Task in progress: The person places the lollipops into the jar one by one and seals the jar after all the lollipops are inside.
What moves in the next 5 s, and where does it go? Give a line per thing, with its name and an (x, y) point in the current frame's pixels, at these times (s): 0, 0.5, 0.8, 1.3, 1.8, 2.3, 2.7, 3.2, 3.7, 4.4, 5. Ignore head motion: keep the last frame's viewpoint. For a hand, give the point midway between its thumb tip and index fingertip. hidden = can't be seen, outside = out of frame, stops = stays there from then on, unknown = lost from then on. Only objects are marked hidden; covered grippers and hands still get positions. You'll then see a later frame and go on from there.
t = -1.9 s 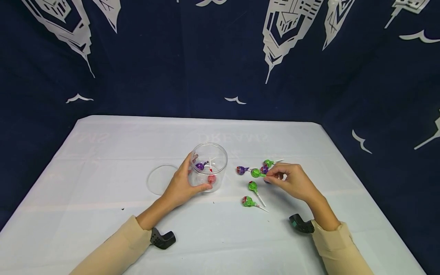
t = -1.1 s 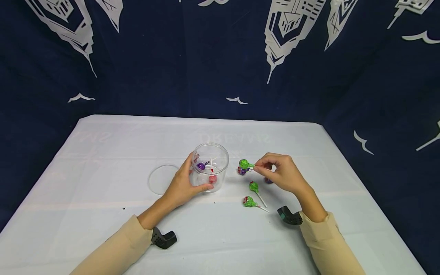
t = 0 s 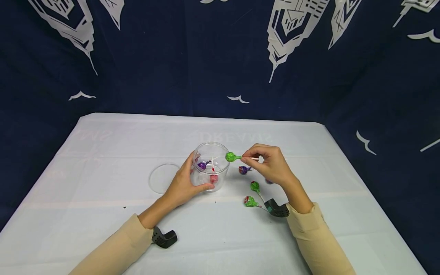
green lollipop: (232, 157) (223, 157) (219, 156) (214, 159) (218, 178) stops
right hand: (247, 160) (239, 158) (234, 157) (228, 157) (227, 155) (233, 155) (238, 155) (243, 156) (250, 156) (254, 159) (257, 162)

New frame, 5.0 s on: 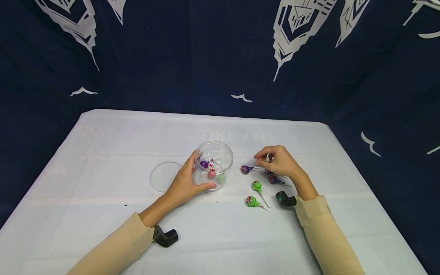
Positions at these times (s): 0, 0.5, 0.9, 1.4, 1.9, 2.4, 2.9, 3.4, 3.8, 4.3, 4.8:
purple lollipop: (246, 170) (246, 170) (245, 169) (245, 169) (246, 169) (246, 169) (245, 167) (244, 165) (246, 163) (247, 157) (248, 151)
right hand: (260, 161) (257, 167) (257, 167) (258, 168) (259, 168) (260, 169) (259, 168) (260, 166) (262, 163) (264, 157) (266, 152)

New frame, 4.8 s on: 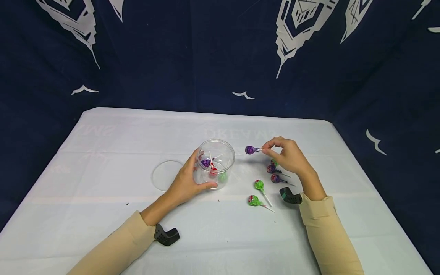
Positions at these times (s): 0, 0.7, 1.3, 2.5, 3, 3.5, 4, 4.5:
purple lollipop: (250, 150) (246, 147) (240, 146) (227, 161) (209, 180) stops
right hand: (268, 151) (264, 145) (259, 143) (239, 151) (245, 148) (252, 145) (263, 148) (271, 156)

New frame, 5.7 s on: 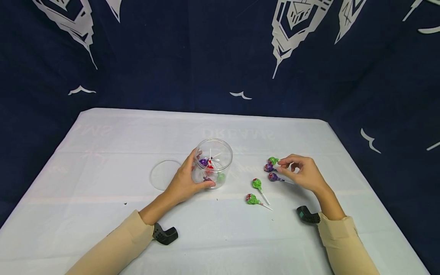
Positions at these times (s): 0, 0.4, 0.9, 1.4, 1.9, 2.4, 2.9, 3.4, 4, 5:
purple lollipop: (274, 177) (274, 177) (274, 177) (274, 177) (273, 177) (273, 177) (273, 177) (274, 177) (274, 171) (260, 161)
right hand: (283, 168) (286, 174) (287, 179) (286, 182) (287, 183) (287, 184) (287, 183) (288, 182) (289, 176) (277, 168)

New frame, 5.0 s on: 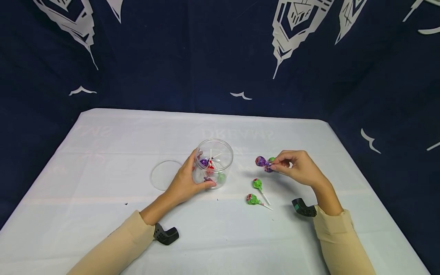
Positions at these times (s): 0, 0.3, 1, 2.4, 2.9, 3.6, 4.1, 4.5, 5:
purple lollipop: (261, 161) (256, 160) (246, 152) (226, 145) (220, 146) (221, 151) (217, 167) stops
right hand: (278, 168) (272, 166) (263, 158) (242, 147) (235, 147) (231, 146) (233, 147) (238, 147) (248, 148)

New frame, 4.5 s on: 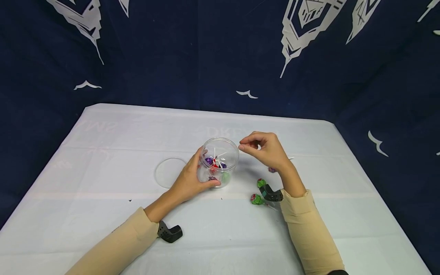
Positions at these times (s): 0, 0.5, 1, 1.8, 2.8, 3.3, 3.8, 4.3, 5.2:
right hand: (245, 146) (255, 148) (263, 151) (278, 155) (287, 167) (288, 171) (288, 175) stops

